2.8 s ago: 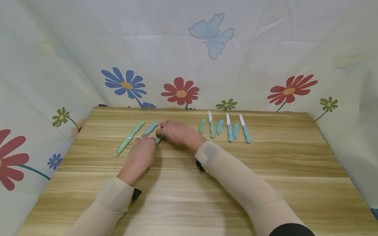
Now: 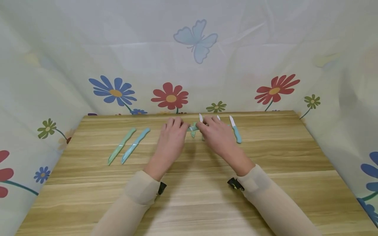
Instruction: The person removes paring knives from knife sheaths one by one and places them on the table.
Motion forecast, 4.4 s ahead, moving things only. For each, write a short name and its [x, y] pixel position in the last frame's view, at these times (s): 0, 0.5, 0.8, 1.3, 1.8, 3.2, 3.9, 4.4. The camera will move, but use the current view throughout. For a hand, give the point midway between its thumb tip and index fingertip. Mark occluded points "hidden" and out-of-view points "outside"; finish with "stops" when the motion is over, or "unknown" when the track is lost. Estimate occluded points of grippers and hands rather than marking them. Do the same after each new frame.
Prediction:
green-handled paring knife: [194, 128] [197, 129] [197, 131] [197, 133] [197, 134] [199, 133] stops
right hand: [196, 128] [200, 129] [199, 130] [199, 132] [199, 133] [200, 132] stops

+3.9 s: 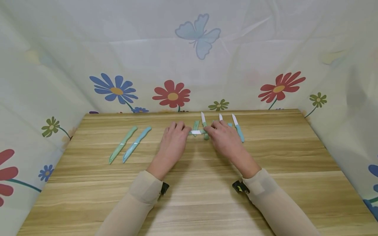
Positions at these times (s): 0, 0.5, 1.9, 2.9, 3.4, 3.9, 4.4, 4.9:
green-handled paring knife: [202, 132] [203, 132] [205, 130] [213, 125] [227, 129] [242, 144] [247, 152] [249, 155]
green knife sheath: [189, 133] [188, 132] [186, 131] [185, 130] [197, 136] hidden hidden hidden
left hand: [185, 132] [184, 131] [181, 131] [179, 131] [190, 138] [204, 147] [215, 151] [221, 155]
right hand: [203, 131] [205, 131] [206, 130] [214, 125] [227, 132] [240, 147] [248, 156] [248, 160]

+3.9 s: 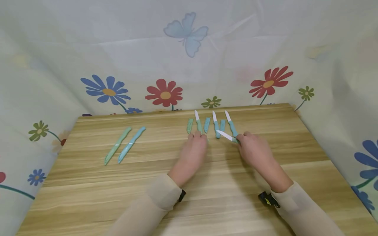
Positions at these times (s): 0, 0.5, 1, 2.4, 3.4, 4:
green-handled paring knife: [234, 140] [240, 147] [242, 150] [239, 151] stops
left hand: [198, 144] [209, 148] [215, 151] [224, 151] [213, 144] [193, 140]
right hand: [232, 142] [240, 150] [241, 154] [232, 154] [226, 139] [206, 131]

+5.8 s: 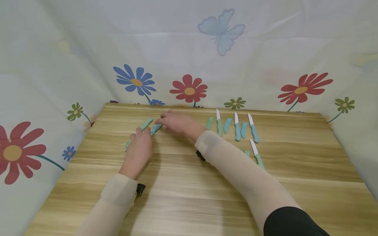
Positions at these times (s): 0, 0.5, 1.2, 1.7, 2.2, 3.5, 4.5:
blue-handled paring knife: [151, 134] [153, 133] [156, 135] [158, 132] [164, 128] [190, 124] [210, 127]
blue knife sheath: hidden hidden hidden hidden hidden [186, 126] [206, 129]
left hand: [147, 134] [148, 136] [148, 139] [150, 136] [156, 132] [181, 125] [200, 127]
right hand: [158, 127] [154, 129] [157, 131] [160, 129] [167, 126] [196, 123] [214, 127]

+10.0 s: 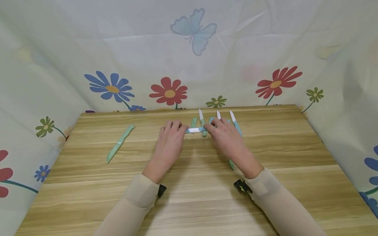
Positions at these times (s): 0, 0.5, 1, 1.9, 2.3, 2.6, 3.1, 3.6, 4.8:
blue-handled paring knife: [200, 130] [202, 129] [202, 130] [205, 128] [207, 127] [207, 126] [211, 128] [215, 137] [217, 146]
blue knife sheath: [187, 131] [186, 131] [186, 131] [183, 129] [182, 128] [183, 129] [185, 131] [191, 137] [198, 143]
left hand: [182, 131] [181, 130] [181, 130] [178, 130] [176, 129] [177, 129] [179, 131] [183, 138] [192, 143]
right hand: [204, 129] [205, 129] [205, 129] [207, 128] [208, 127] [208, 127] [212, 132] [215, 142] [216, 152]

